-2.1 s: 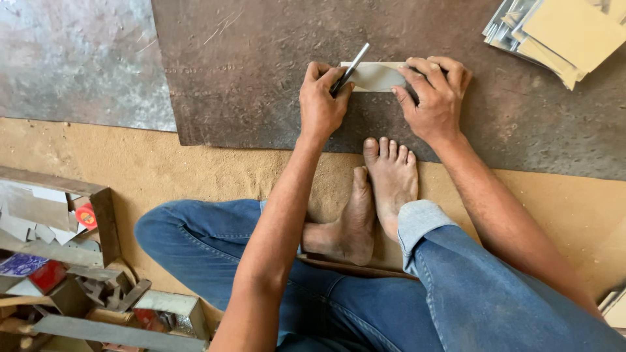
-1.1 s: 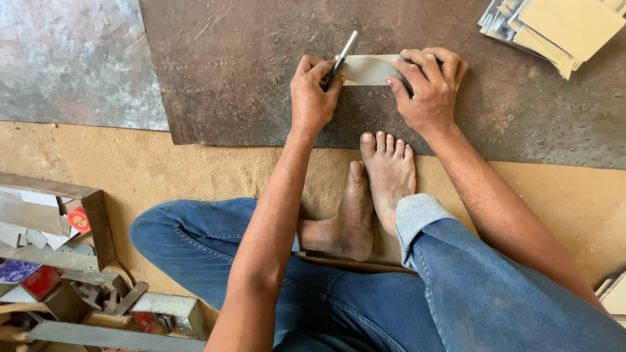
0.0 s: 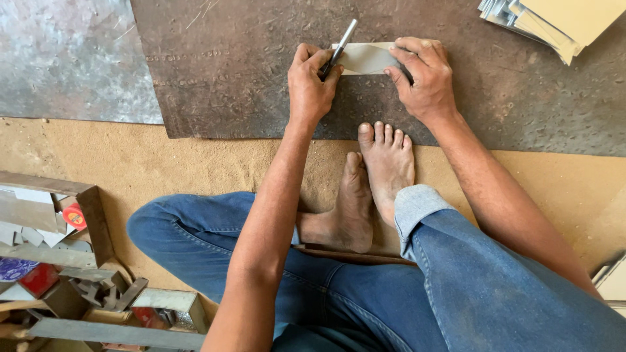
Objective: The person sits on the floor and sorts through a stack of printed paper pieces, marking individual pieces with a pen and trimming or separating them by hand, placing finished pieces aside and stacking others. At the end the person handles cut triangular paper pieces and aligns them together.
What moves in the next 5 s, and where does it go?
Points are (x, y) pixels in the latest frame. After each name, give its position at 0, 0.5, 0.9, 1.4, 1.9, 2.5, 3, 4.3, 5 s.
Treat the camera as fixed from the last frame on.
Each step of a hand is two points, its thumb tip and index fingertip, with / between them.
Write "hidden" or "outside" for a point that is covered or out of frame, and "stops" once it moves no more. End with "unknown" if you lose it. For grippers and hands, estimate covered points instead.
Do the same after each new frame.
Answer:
black and silver marking pen: (338, 49) (338, 48) (261, 104) (352, 31) (419, 14) (312, 38) (302, 107) (385, 122) (354, 128)
grey oval template: (370, 59) (367, 58) (360, 54) (383, 56) (376, 61) (366, 68) (367, 63) (366, 66) (367, 69)
rectangular cream and silver sheet: (367, 59) (366, 59) (365, 53) (386, 54) (368, 83) (368, 74) (371, 66) (367, 72) (373, 75)
left hand: (341, 65)/(337, 49) (342, 64)/(337, 48) (263, 61)/(280, 77) (375, 50)/(379, 44) (396, 63)/(402, 64) (345, 66)/(342, 64) (335, 86)/(332, 82) (403, 98)/(398, 98) (381, 110)/(376, 110)
right hand: (388, 70)/(394, 52) (386, 64)/(386, 54) (371, 76)/(364, 54) (361, 88)/(363, 64) (359, 101)/(356, 76) (365, 110)/(362, 84) (372, 97)/(363, 73) (388, 74)/(358, 75) (396, 75)/(363, 77)

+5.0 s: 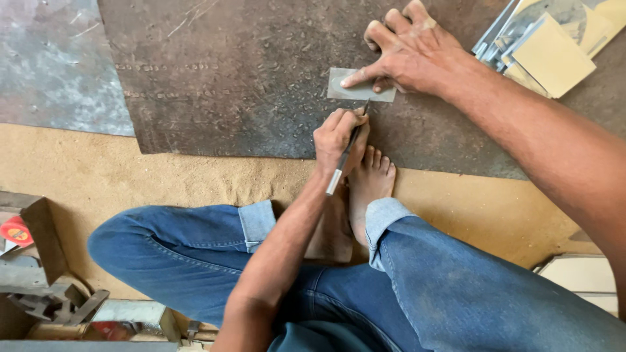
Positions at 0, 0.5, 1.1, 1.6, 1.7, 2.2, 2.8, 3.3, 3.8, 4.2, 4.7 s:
black and silver marking pen: (347, 150) (281, 129) (323, 143) (292, 154) (293, 165) (308, 184) stops
grey oval template: (360, 86) (361, 85) (362, 84) (354, 134) (357, 135) stops
rectangular cream and silver sheet: (360, 85) (363, 86) (363, 83) (356, 70) (356, 70) (337, 69) (379, 90) (366, 75) (353, 83) (373, 90) (362, 83)
rectangular cream and silver sheet: hidden hidden hidden hidden hidden (510, 39) (431, 108) (389, 91) (378, 89) (402, 96) (381, 89)
rectangular cream and silver sheet: hidden hidden hidden hidden hidden hidden (542, 50) (542, 50) (494, 88) (413, 120) (387, 101)
left hand: (365, 120)/(361, 121) (320, 100)/(312, 100) (335, 108)/(329, 113) (290, 166)/(272, 166) (286, 171)/(271, 166) (321, 90)/(313, 38) (353, 97)/(353, 91) (334, 88)/(335, 84) (325, 97)/(323, 91) (343, 103)/(343, 95) (328, 96)/(327, 90)
right hand: (380, 85)/(348, 84) (383, 89)/(354, 90) (381, 79)/(351, 81) (373, 134)/(352, 134) (385, 134)/(372, 125) (525, 67)/(599, 61) (435, 116)/(434, 111) (574, 74)/(581, 74) (515, 117)/(511, 132) (430, 131)/(430, 130) (580, 20)/(589, 16)

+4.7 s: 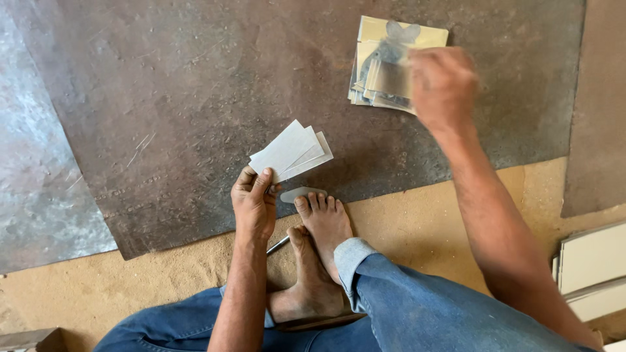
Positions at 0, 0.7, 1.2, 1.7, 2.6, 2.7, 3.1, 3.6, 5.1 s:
grey oval template: (302, 194) (302, 194) (302, 194) (301, 193) (298, 193) (288, 185) (260, 185) (227, 175) (287, 160)
rectangular cream and silver sheet: (286, 151) (284, 153) (290, 148) (329, 175) (500, 124) (499, 136) stops
rectangular cream and silver sheet: hidden hidden hidden (398, 81) (398, 81) (398, 81) (413, 84) (305, 130) (286, 161)
rectangular cream and silver sheet: hidden hidden hidden hidden hidden hidden hidden (297, 140) (302, 114)
left hand: (266, 169)/(265, 165) (265, 164)/(259, 149) (269, 155)/(257, 143) (304, 190)/(305, 160) (285, 199)/(282, 186) (280, 193)/(276, 190) (253, 195)/(250, 188) (219, 189)/(214, 179) (273, 171)/(269, 158)
right hand: (414, 56)/(418, 52) (316, 146)/(311, 135) (316, 143)/(319, 140) (352, 175)/(344, 153) (484, 133)/(506, 122) (453, 113)/(471, 101) (436, 88)/(440, 87) (327, 129)/(328, 124) (311, 165)/(307, 148)

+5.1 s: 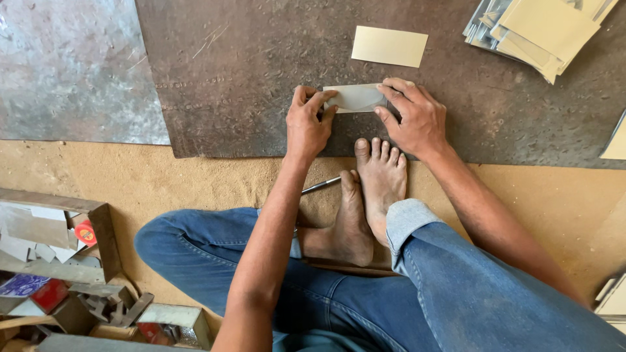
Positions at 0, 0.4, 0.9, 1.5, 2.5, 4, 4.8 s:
black and silver marking pen: (320, 185) (320, 185) (320, 185) (312, 176) (274, 142) (299, 135) (320, 151)
left hand: (334, 108)/(334, 92) (335, 107)/(336, 91) (332, 111)/(332, 92) (295, 185)/(292, 180) (298, 113)/(303, 107) (328, 116)/(322, 114) (339, 120)/(333, 119)
right hand: (378, 111)/(381, 90) (381, 105)/(381, 91) (372, 111)/(364, 99) (361, 122)/(347, 100) (357, 125)/(349, 105) (368, 131)/(354, 114) (370, 115)/(352, 96)

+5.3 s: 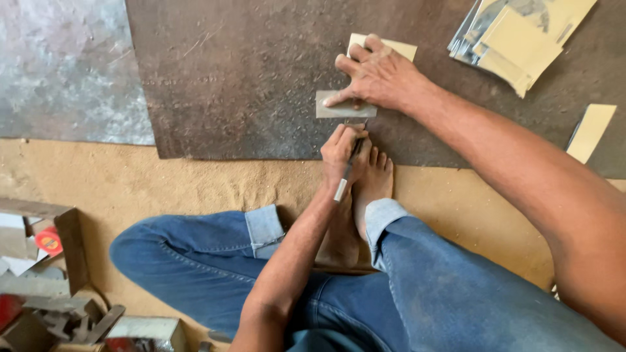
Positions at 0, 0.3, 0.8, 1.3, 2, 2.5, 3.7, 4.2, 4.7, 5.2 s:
black and silver marking pen: (350, 163) (358, 163) (364, 163) (290, 136) (312, 180) stops
grey oval template: (345, 105) (348, 109) (350, 109) (351, 111) (348, 132) stops
rectangular cream and silver sheet: (345, 105) (347, 108) (349, 108) (352, 110) (347, 117) (357, 108) (356, 107) (351, 97) (348, 96) (393, 113)
rectangular cream and silver sheet: (391, 49) (391, 49) (391, 49) (391, 49) (391, 49) (391, 49) (368, 84) hidden hidden hidden
left hand: (363, 136)/(360, 133) (374, 132)/(370, 129) (377, 134)/(372, 131) (317, 124)/(314, 121) (302, 171)/(296, 154) (335, 106)/(338, 90) (334, 96)/(328, 82) (321, 106)/(316, 77) (321, 103)/(311, 76) (335, 120)/(330, 99)
right hand: (355, 96)/(335, 103) (360, 108)/(333, 109) (361, 104)/(333, 107) (365, 110)/(334, 112) (385, 110)/(381, 94) (429, 79)/(442, 55) (386, 108)/(386, 99) (380, 107)/(383, 88) (378, 105)/(377, 86) (424, 136)/(427, 122)

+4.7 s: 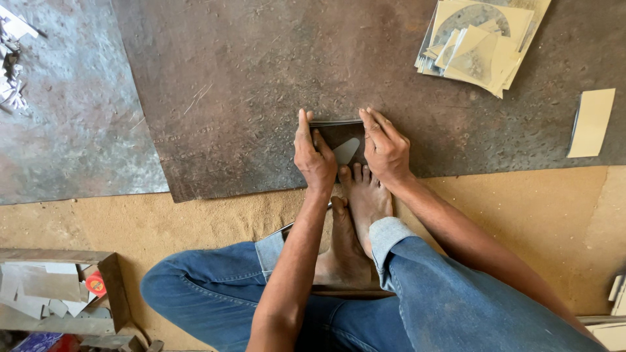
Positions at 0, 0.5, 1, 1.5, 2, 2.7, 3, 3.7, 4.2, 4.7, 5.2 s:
black and silver marking pen: (289, 226) (289, 226) (289, 226) (289, 226) (289, 226) (311, 202) (299, 194) (351, 151) (350, 145) (291, 139) (294, 143)
grey oval template: (345, 152) (345, 152) (343, 152) (144, 215) (13, 300) hidden hidden hidden hidden hidden hidden
rectangular cream and silver sheet: (336, 122) (386, 130) (565, 135) hidden hidden (577, 133) stops
small triangular template: hidden hidden hidden hidden hidden (478, 53) (478, 53) (481, 51) (447, 96) (310, 144) (309, 145)
left hand: (315, 131)/(300, 110) (332, 144)/(323, 127) (332, 164)/(329, 135) (154, 214)/(148, 215) (186, 234)/(187, 225) (290, 219)/(289, 210) (298, 199)/(287, 204) (343, 158)/(339, 160) (359, 161)/(349, 143) (301, 151)/(304, 151) (300, 155)/(301, 155)
right hand: (368, 125)/(363, 108) (421, 147)/(420, 133) (575, 162)/(588, 152) (389, 156)/(393, 142) (410, 150)/(415, 136) (483, 76)/(536, 43) (478, 58)/(538, 6) (469, 68)/(495, 32) (459, 88)/(460, 86) (483, 75)/(542, 36) (491, 80)/(499, 80)

